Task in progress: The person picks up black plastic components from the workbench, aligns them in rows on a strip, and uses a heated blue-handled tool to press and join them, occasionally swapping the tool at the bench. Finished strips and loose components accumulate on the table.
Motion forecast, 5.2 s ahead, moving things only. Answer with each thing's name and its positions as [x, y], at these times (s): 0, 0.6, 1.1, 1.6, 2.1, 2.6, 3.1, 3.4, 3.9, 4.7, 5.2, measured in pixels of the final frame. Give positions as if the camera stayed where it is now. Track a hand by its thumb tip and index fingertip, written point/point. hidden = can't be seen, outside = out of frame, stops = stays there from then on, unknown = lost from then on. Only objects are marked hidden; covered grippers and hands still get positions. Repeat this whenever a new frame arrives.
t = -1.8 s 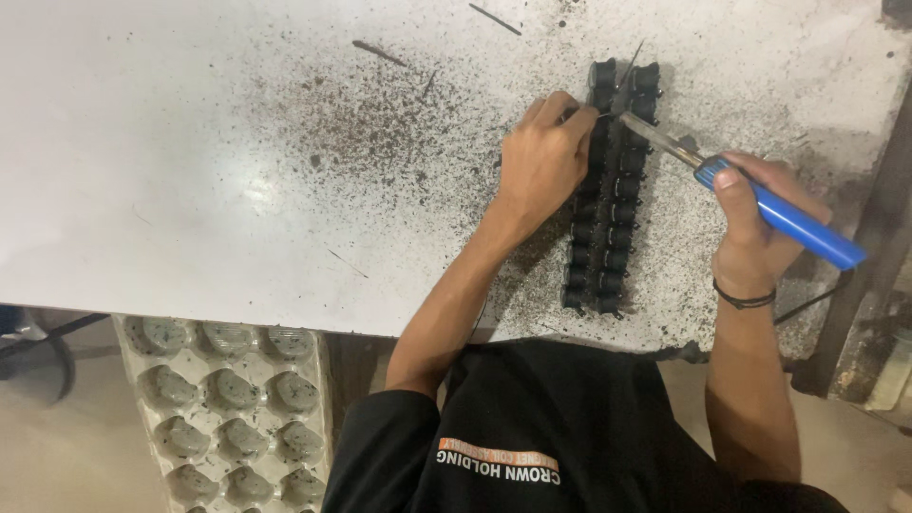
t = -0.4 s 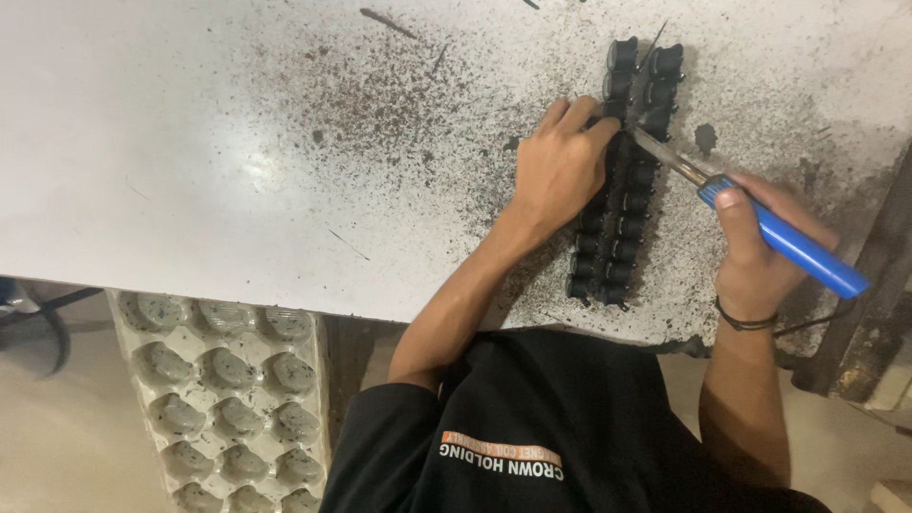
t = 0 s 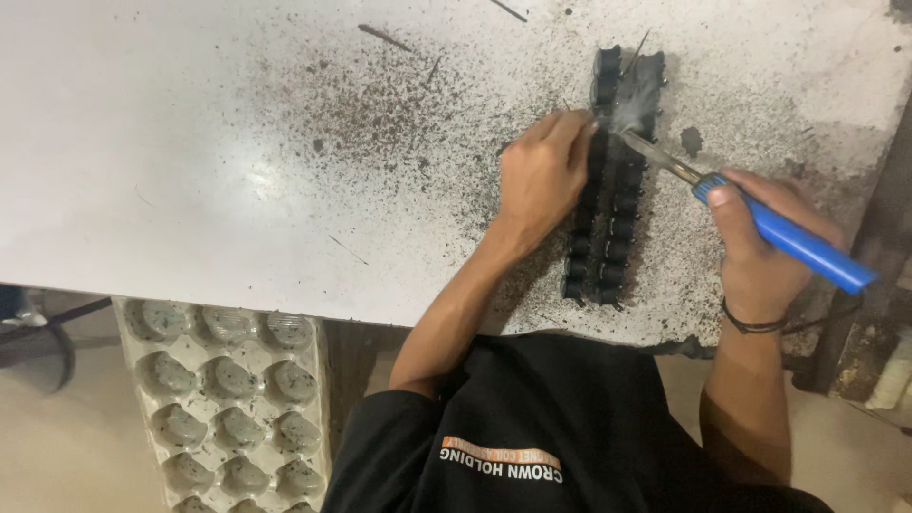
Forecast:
blue soldering iron with ribbed blue collar: [744, 209] [727, 238] [728, 237] [715, 275] [707, 270] [722, 271] [705, 302] [691, 306] [708, 320] [697, 331] [705, 331]
thin solder wire: [608, 144] [604, 159] [609, 154] [595, 190] [598, 185] [594, 199] [590, 212] [598, 205] [577, 230] [589, 237] [585, 249]
left hand: [585, 130]/[587, 122] [582, 164]/[593, 153] [590, 161]/[596, 148] [574, 197]/[583, 184] [579, 193]/[587, 181] [575, 187]/[571, 178] [570, 223]/[578, 209] [580, 225]/[588, 208] [543, 249]/[563, 224] [572, 246]/[580, 237] [568, 242]/[572, 228]
right hand: [720, 196]/[732, 180] [712, 226]/[714, 209] [697, 218]/[711, 206] [701, 262]/[705, 250] [686, 255]/[701, 243] [699, 256]/[708, 243] [691, 288]/[698, 275] [664, 283]/[680, 267] [699, 303]/[700, 289] [677, 317]/[688, 301] [676, 313]/[692, 293]

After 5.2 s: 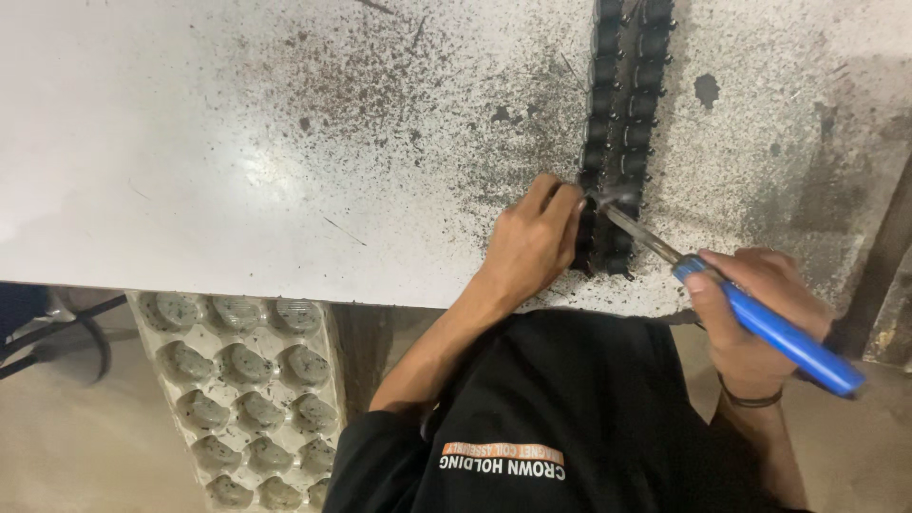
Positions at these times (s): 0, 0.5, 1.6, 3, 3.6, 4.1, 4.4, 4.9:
blue soldering iron with ribbed blue collar: [724, 295] [710, 320] [706, 343] [719, 358] [696, 368] [726, 375] [830, 336] outside
thin solder wire: [592, 215] [589, 227] [586, 250] hidden [585, 270] [576, 271] [695, 368] [733, 388]
left hand: [574, 209]/[577, 193] [570, 236]/[580, 223] [565, 260]/[576, 247] [533, 265]/[547, 247] [567, 281]/[576, 267] [549, 290]/[564, 278] [666, 363]/[683, 361] [716, 380]/[738, 383]
right hand: [691, 277]/[709, 255] [698, 307]/[708, 290] [688, 333]/[699, 315] [705, 340]/[708, 325] [680, 358]/[692, 333] [691, 348]/[705, 331] [840, 361]/[828, 339] outside

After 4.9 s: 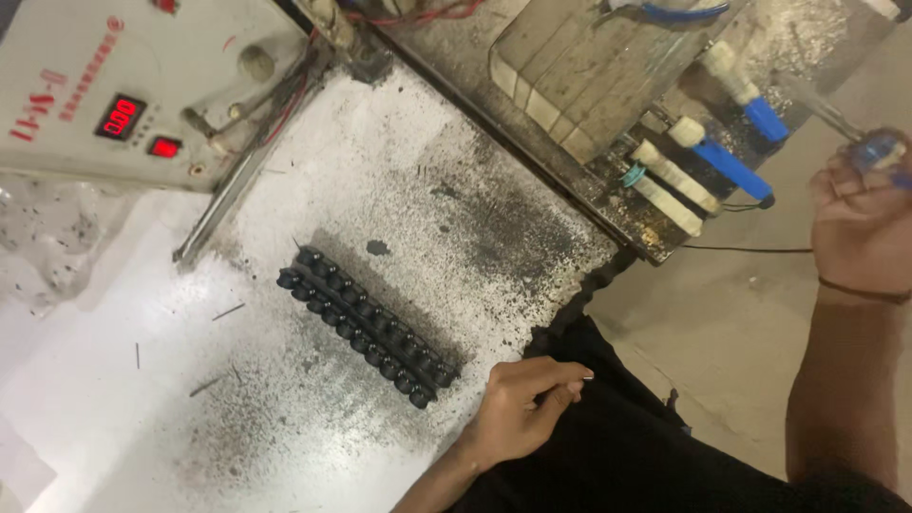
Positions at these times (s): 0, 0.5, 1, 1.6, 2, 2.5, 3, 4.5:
blue soldering iron with ribbed blue collar: [876, 150] [788, 62] [788, 62] hidden hidden hidden hidden hidden
blue soldering iron with cream taped collar: [701, 145] [691, 141] [756, 212] [480, 296] [571, 319] [609, 395] [602, 379] [609, 375]
thin solder wire: [589, 376] [560, 373] [545, 383] [498, 389] [471, 393] [440, 397] [443, 394] hidden
left hand: [573, 383]/[587, 370] [546, 382]/[559, 369] [533, 388]/[542, 381] [480, 342]/[485, 335] [411, 436]/[412, 424] [439, 413]/[431, 403] [448, 412]/[437, 396] [447, 412]/[440, 403]
right hand: outside/[886, 166] [706, 130]/[718, 116] [736, 234]/[763, 223] [540, 412]/[515, 408] [565, 343]/[529, 319] [550, 408]/[536, 383] [544, 393]/[535, 371] [551, 396]/[539, 378]

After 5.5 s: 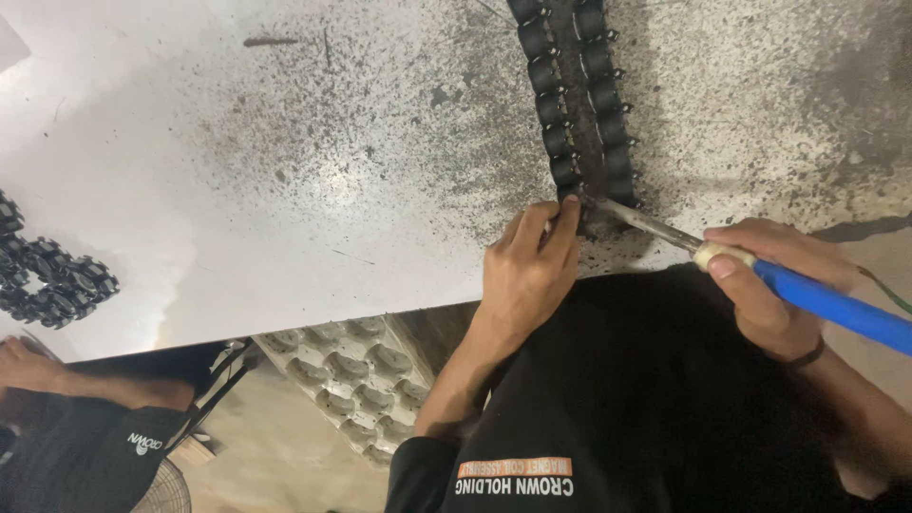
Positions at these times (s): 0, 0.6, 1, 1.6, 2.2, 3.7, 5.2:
blue soldering iron with cream taped collar: [750, 266] [749, 264] [747, 273] [739, 286] [747, 248] [773, 224] [756, 204]
thin solder wire: [581, 194] [580, 191] [579, 192] [583, 190] [573, 158] hidden [573, 132]
left hand: [568, 232]/[574, 200] [560, 227]/[573, 196] [559, 219]/[572, 198] [565, 210]/[573, 193] [537, 191]/[561, 153] [571, 172]/[576, 157] [552, 152]/[557, 135]
right hand: [719, 257]/[714, 235] [719, 253]/[714, 235] [715, 258]/[717, 232] [705, 277]/[707, 249] [712, 238]/[719, 215] [749, 216]/[741, 189] [724, 195]/[725, 166]

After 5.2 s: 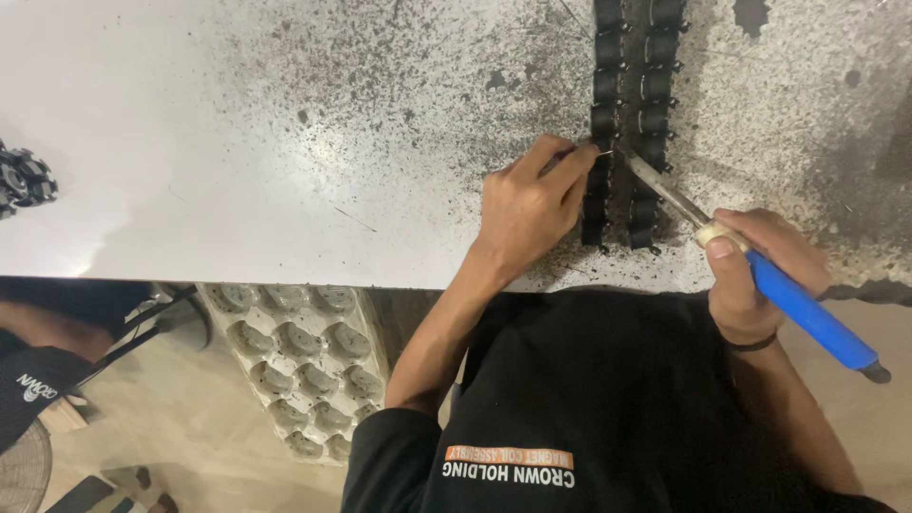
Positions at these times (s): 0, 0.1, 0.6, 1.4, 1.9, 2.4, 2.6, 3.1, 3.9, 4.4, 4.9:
blue soldering iron with cream taped collar: [745, 254] [749, 254] [758, 246] [760, 242] [753, 246] [761, 243] [760, 244] [764, 237] [755, 220] [764, 208] [769, 212]
thin solder wire: [604, 152] [607, 154] [614, 146] [613, 146] [611, 146] [610, 142] [608, 144] [613, 145] [614, 117] stops
left hand: [580, 167]/[590, 151] [585, 164]/[595, 150] [594, 167]/[603, 146] [593, 161]/[604, 148] [594, 167]/[602, 148] [589, 166]/[600, 148] [588, 165]/[599, 149] [597, 152]/[600, 146] [574, 127]/[600, 116] [595, 129]/[609, 118] [598, 125]/[608, 115]
right hand: [722, 239]/[724, 216] [722, 240]/[726, 218] [737, 231]/[728, 212] [745, 231]/[732, 211] [740, 233]/[733, 211] [751, 241]/[763, 221] [746, 230]/[742, 205] [737, 226]/[730, 201] [731, 213]/[732, 185] [754, 196]/[739, 178] [753, 201]/[757, 179]

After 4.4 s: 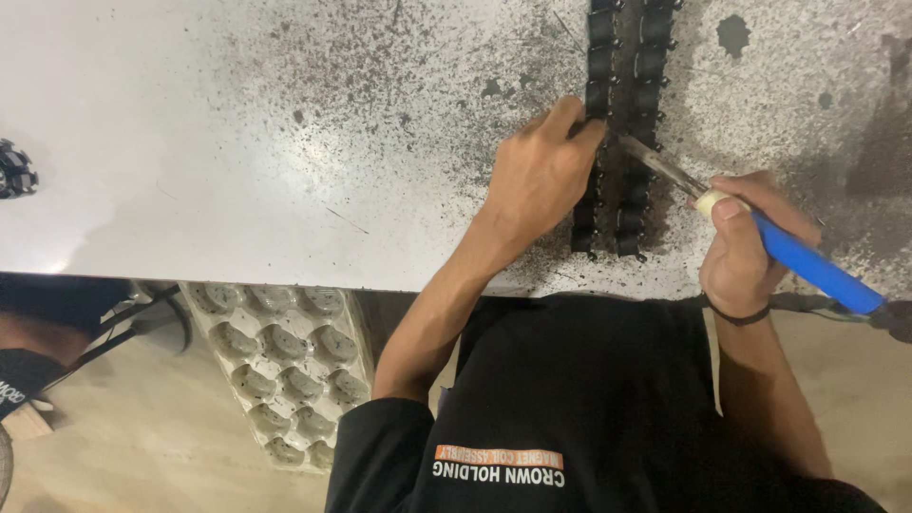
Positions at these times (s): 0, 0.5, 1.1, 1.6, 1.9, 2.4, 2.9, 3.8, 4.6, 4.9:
blue soldering iron with cream taped collar: [741, 218] [746, 222] [743, 219] [742, 185] [736, 185] [743, 177] [753, 177] [763, 146] [751, 141] [752, 143]
thin solder wire: [608, 125] [605, 123] [607, 118] [609, 97] [611, 85] [619, 77] [614, 78] hidden [618, 49] [617, 44]
left hand: [584, 139]/[598, 129] [587, 135]/[596, 125] [590, 126]/[595, 120] [569, 78]/[606, 56] [573, 99]/[598, 84] [583, 97]/[602, 86] [594, 98]/[601, 88] [549, 32]/[568, 15] [598, 59]/[602, 54] [594, 64]/[597, 61]
right hand: [732, 207]/[718, 190] [731, 211]/[735, 191] [715, 209]/[713, 189] [726, 174]/[728, 147] [718, 173]/[721, 147] [736, 165]/[728, 139] [742, 164]/[738, 139] [767, 135]/[749, 110] [742, 125]/[732, 100] [746, 129]/[732, 110]

